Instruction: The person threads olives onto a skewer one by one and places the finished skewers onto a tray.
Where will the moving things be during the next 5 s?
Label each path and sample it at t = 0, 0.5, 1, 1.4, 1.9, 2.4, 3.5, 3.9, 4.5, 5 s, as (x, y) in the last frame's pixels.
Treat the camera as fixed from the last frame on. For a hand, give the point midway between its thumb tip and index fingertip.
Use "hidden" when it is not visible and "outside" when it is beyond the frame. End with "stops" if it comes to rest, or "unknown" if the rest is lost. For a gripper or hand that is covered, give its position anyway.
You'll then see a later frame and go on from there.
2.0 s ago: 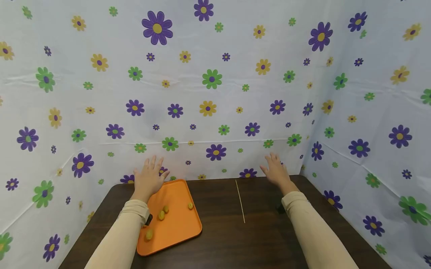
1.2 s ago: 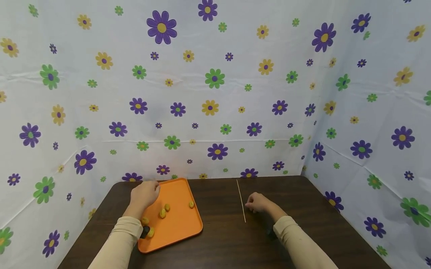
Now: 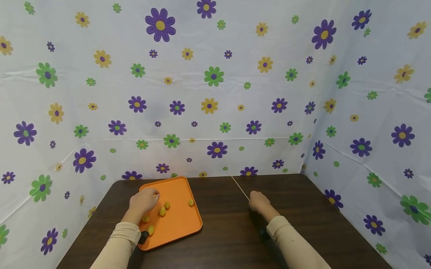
thin wooden skewer: (243, 192) (245, 189) (247, 187) (245, 184) (244, 185) (241, 183) (241, 178) (241, 177) (240, 175) (238, 176)
green olive: (145, 219) (145, 219) (145, 219) (146, 218) (148, 213) (153, 199) (168, 184) (173, 183) (178, 180) (180, 180)
left hand: (157, 199) (152, 203) (149, 214) (146, 220) (148, 219) (154, 203) (169, 187) (175, 186) (180, 183) (182, 182)
right hand: (253, 205) (259, 200) (260, 196) (259, 197) (259, 195) (261, 190) (262, 182) (263, 179) (261, 177) (259, 178)

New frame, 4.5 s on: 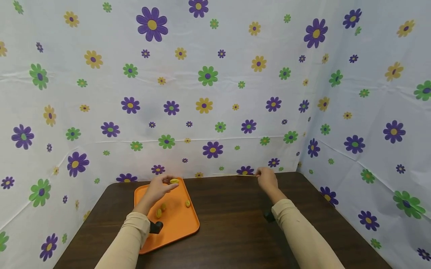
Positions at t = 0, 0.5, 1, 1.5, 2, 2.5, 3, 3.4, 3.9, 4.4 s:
thin wooden skewer: (236, 175) (234, 175) (232, 174) (230, 174) (228, 173) (227, 172) (222, 174) (218, 177) stops
green olive: (174, 181) (176, 181) (180, 180) (182, 178) (183, 177) (184, 177) (186, 177) stops
left hand: (176, 184) (178, 183) (182, 182) (185, 180) (185, 180) (186, 179) (188, 180) (189, 181) stops
right hand: (257, 176) (255, 177) (254, 176) (251, 175) (249, 174) (247, 174) (245, 175) (241, 176) stops

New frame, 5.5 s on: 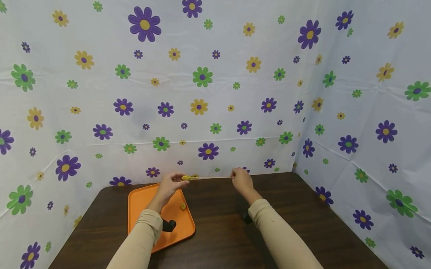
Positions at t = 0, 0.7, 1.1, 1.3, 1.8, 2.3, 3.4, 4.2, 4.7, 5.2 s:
thin wooden skewer: (211, 178) (208, 178) (207, 178) (205, 178) (202, 179) (201, 177) (197, 177) (193, 176) stops
green olive: (186, 178) (185, 177) (185, 177) (187, 177) (188, 178) (187, 177) (191, 176) (193, 177) (196, 178) (198, 178)
left hand: (186, 181) (187, 179) (186, 178) (188, 179) (189, 179) (187, 178) (192, 178) (195, 179) (197, 178) (199, 180)
right hand: (232, 180) (230, 180) (229, 180) (227, 181) (225, 182) (223, 181) (220, 182) (217, 183) (216, 182) (213, 182)

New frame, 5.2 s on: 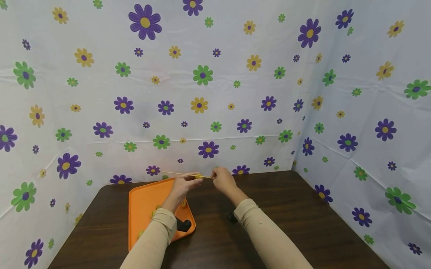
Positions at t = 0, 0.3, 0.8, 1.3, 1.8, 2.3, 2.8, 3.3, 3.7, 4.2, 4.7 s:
thin wooden skewer: (191, 175) (190, 174) (191, 172) (189, 174) (187, 174) (190, 170) (199, 172) (201, 172) (201, 173) (203, 174) (205, 174)
green olive: (198, 176) (197, 175) (199, 173) (203, 176) (200, 176) (204, 174) (212, 175) (214, 175) (213, 177) (215, 177) (217, 177)
green olive: (184, 204) (184, 204) (184, 204) (184, 204) (184, 204) (184, 204) (184, 204) (184, 204) (184, 204) (183, 202) (179, 187)
left hand: (199, 178) (199, 177) (200, 176) (203, 177) (201, 178) (195, 177) (178, 197) (179, 209) (181, 209) (182, 206) (179, 191)
right hand: (214, 181) (212, 178) (213, 177) (212, 179) (208, 178) (212, 176) (220, 177) (223, 178) (221, 179) (222, 179) (226, 179)

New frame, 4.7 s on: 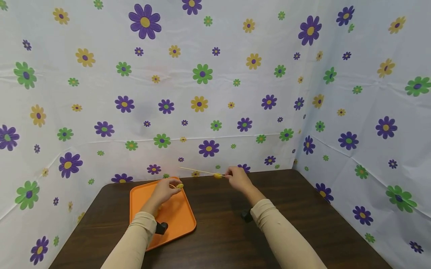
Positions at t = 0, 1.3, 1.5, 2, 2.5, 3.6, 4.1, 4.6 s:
green olive: (180, 186) (175, 179) (176, 179) (178, 180) (180, 180) (182, 179) (183, 179) (185, 180)
left hand: (180, 189) (174, 180) (175, 180) (178, 182) (179, 181) (181, 182) stops

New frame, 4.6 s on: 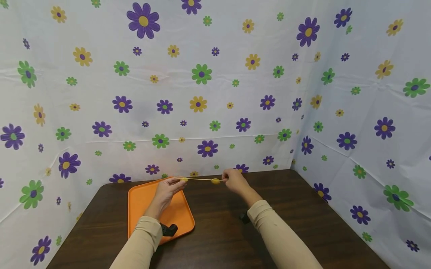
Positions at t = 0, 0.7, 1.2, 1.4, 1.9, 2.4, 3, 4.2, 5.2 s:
thin wooden skewer: (201, 179) (198, 179) (197, 179) (196, 179) (193, 179) (191, 179) (190, 180) (199, 179) (200, 181)
green olive: (215, 181) (213, 181) (212, 181) (211, 181) (209, 181) (207, 181) (205, 182) (213, 182) (215, 183)
green olive: (184, 180) (188, 181) (190, 180) (190, 180) (193, 180) (195, 180) (197, 181) (204, 181) (206, 182)
green olive: (154, 213) (154, 213) (154, 213) (154, 213) (154, 213) (154, 213) (154, 213) (154, 213) (153, 203)
left hand: (183, 181) (186, 182) (189, 182) (189, 182) (191, 182) (194, 182) (196, 183) (155, 203) (152, 207)
right hand: (224, 182) (222, 182) (221, 182) (220, 182) (218, 182) (216, 182) (215, 182) (222, 183) (224, 184)

